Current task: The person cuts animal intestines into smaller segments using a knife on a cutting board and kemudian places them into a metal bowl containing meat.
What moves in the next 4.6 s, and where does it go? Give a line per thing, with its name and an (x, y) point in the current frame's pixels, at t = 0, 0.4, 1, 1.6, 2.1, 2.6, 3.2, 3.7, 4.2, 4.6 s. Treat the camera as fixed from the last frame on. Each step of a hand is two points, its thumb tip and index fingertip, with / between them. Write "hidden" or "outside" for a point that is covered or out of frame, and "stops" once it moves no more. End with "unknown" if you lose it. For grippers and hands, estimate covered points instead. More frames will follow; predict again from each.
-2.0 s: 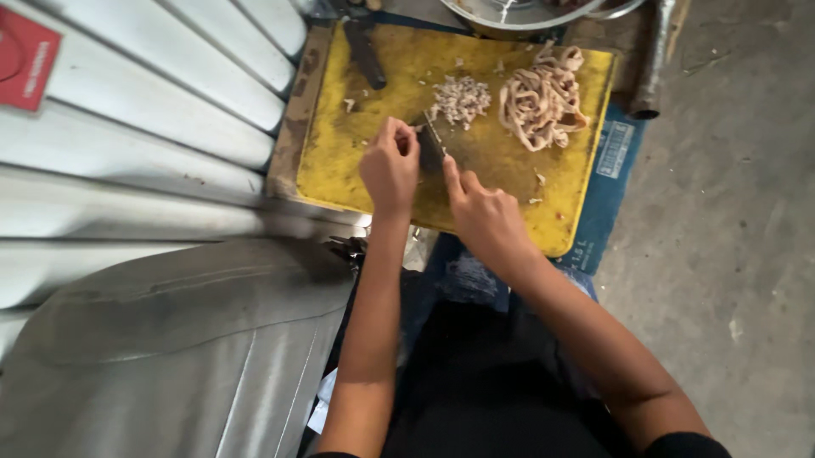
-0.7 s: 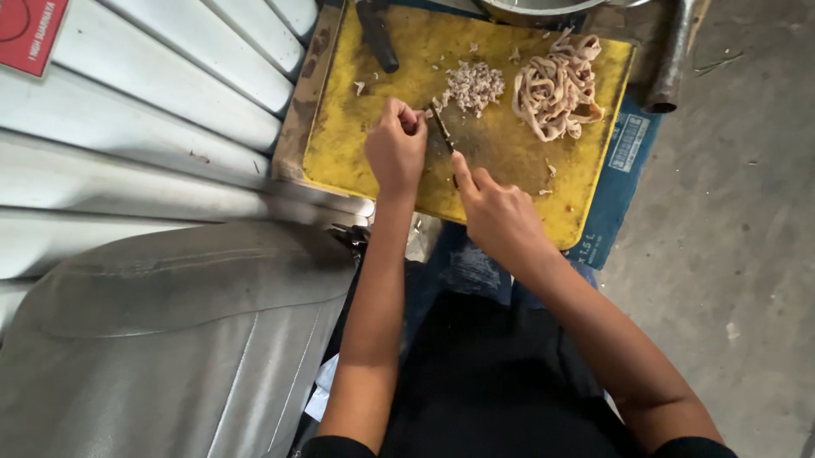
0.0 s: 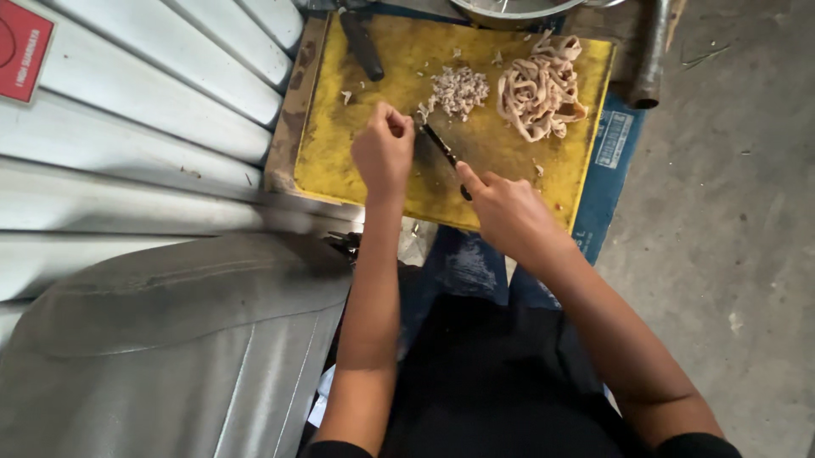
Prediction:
red-handled knife with black blade: (465, 178) (497, 182) (576, 124) (529, 122) (529, 122) (529, 122) (529, 122) (522, 147) (512, 163) (479, 161)
small bunch of intestine pieces: hidden hidden hidden outside outside (450, 29) (404, 114) (396, 173) (403, 169) (408, 171)
left hand: (410, 118)/(399, 123) (427, 124)/(406, 107) (446, 78)/(439, 67) (452, 41)/(449, 21) (443, 11)/outside outside (380, 103)/(382, 86) (419, 205)/(403, 164) (407, 174)/(403, 167) (412, 164)/(414, 155)
right hand: (493, 209)/(466, 163) (506, 206)/(495, 164) (563, 157)/(564, 107) (557, 89)/(544, 54) (492, 28)/(474, 8) (463, 59)/(446, 51) (429, 160)/(414, 146) (532, 165)/(540, 133) (523, 174)/(515, 154) (488, 174)/(493, 151)

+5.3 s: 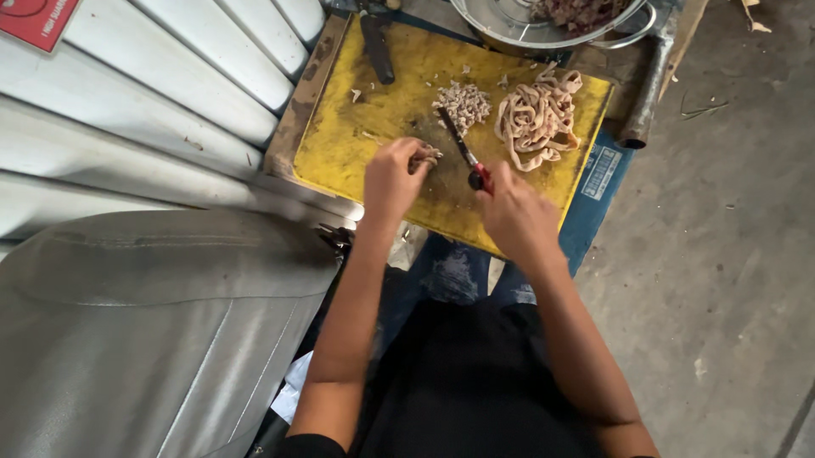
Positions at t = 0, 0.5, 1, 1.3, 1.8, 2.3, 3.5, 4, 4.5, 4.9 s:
red-handled knife with black blade: (480, 174) (487, 182) (478, 192) (500, 183) (502, 181) (508, 182) (491, 190) (486, 187) (478, 185) (466, 181)
small bunch of intestine pieces: (428, 154) (445, 137) (438, 139) (452, 146) (453, 145) (450, 150) (448, 152) (450, 148) (442, 138) (442, 128)
left hand: (429, 162)/(423, 149) (438, 155)/(437, 147) (433, 152)/(427, 151) (440, 168)/(443, 160) (444, 157)/(454, 137) (445, 158)/(445, 137) (439, 165)/(434, 157) (436, 159)/(431, 150) (431, 146)/(430, 139) (431, 145)/(430, 140)
right hand: (479, 191)/(492, 174) (483, 205)/(487, 168) (484, 217)/(475, 177) (495, 210)/(504, 161) (495, 211)/(504, 170) (503, 209)/(509, 167) (482, 217)/(489, 171) (478, 214)/(485, 171) (480, 217)/(476, 173) (470, 220)/(463, 173)

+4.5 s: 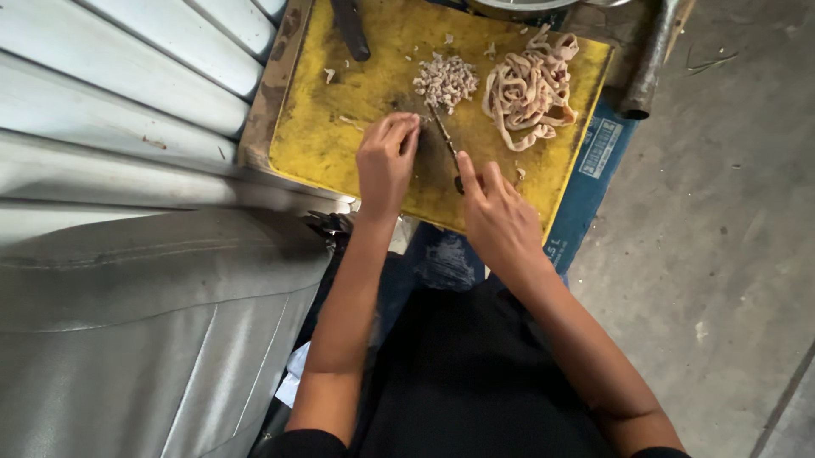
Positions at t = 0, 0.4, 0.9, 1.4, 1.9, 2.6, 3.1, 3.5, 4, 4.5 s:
red-handled knife with black blade: (462, 170) (450, 170) (449, 168) (448, 164) (450, 159) (451, 165) (468, 141) (449, 149) (440, 133) (450, 142)
small bunch of intestine pieces: (418, 122) (420, 115) (417, 115) (417, 113) (419, 113) (418, 112) (422, 105) stops
right hand: (472, 199)/(464, 152) (461, 204)/(450, 154) (464, 209)/(450, 154) (464, 202)/(450, 153) (464, 198)/(451, 149) (465, 204)/(453, 154) (475, 171)/(467, 125) (459, 182)/(449, 134) (455, 169)/(445, 123) (463, 187)/(453, 133)

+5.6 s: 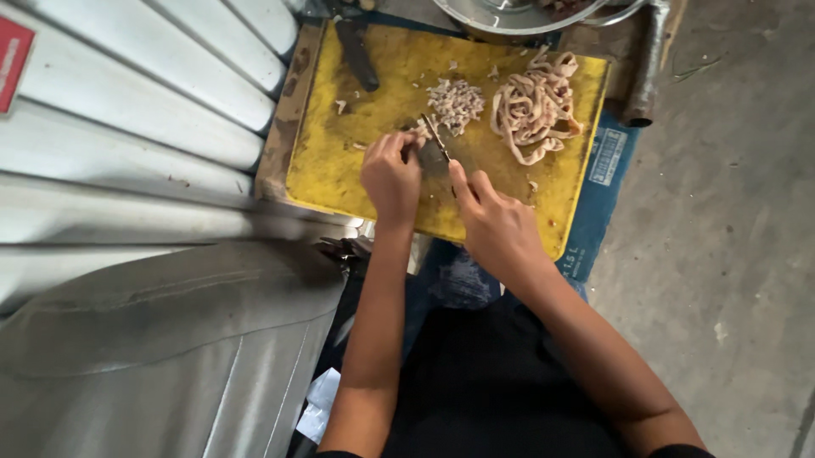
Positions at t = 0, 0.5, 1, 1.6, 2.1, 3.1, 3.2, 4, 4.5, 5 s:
red-handled knife with black blade: (456, 172) (437, 161) (451, 172) (435, 163) (443, 176) (446, 178) (445, 177) (448, 184) (432, 168) (449, 181)
left hand: (416, 140)/(412, 141) (416, 144)/(414, 140) (412, 145)/(411, 139) (415, 147)/(412, 139) (407, 148)/(409, 140) stops
right hand: (476, 213)/(457, 164) (454, 196)/(441, 150) (472, 216)/(453, 165) (451, 198)/(437, 150) (462, 216)/(444, 169) (467, 218)/(448, 168) (468, 218)/(448, 168) (459, 215)/(446, 171) (448, 202)/(432, 156) (470, 225)/(450, 171)

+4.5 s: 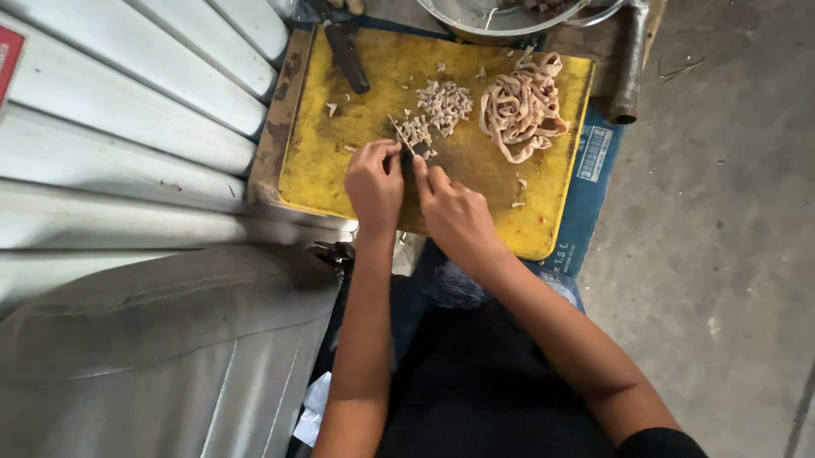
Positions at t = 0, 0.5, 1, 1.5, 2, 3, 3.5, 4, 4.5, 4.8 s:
red-handled knife with black blade: (422, 168) (438, 180) (426, 169) (452, 197) (460, 187) (439, 190) (448, 205) (427, 184) (440, 196) (429, 189)
left hand: (396, 152)/(395, 148) (395, 148)/(393, 140) (401, 150)/(397, 144) (398, 147)/(395, 142) (414, 159)/(402, 146) (396, 153)/(394, 146) (393, 153)/(392, 146) (392, 153)/(390, 147) stops
right hand: (438, 200)/(422, 156) (460, 222)/(439, 170) (443, 202)/(428, 155) (479, 239)/(452, 181) (463, 214)/(458, 167) (456, 221)/(441, 176) (474, 242)/(446, 191) (447, 222)/(429, 174) (466, 238)/(440, 189) (453, 229)/(430, 179)

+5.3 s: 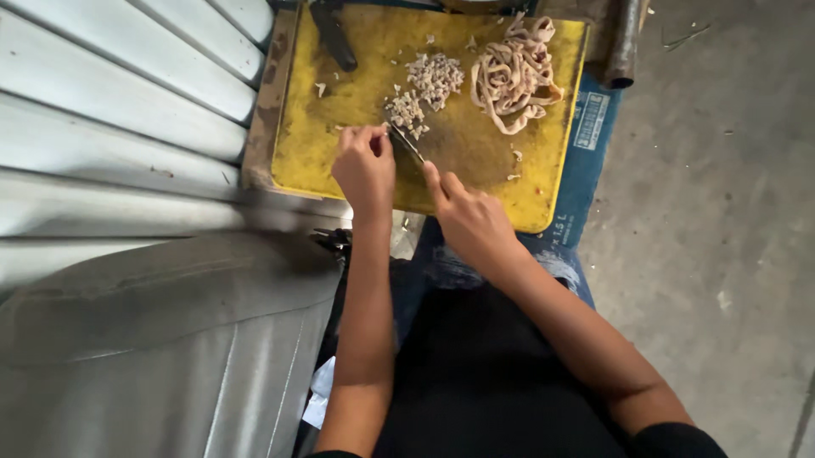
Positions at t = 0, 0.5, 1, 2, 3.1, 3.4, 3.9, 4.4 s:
red-handled knife with black blade: (430, 173) (421, 169) (423, 172) (422, 171) (426, 178) (433, 180) (414, 164) (433, 180)
right hand: (453, 209)/(432, 160) (442, 207)/(421, 157) (447, 209)/(427, 160) (446, 211)/(422, 159) (452, 218)/(428, 166) (462, 224)/(436, 168) (437, 203)/(416, 153) (462, 226)/(434, 167)

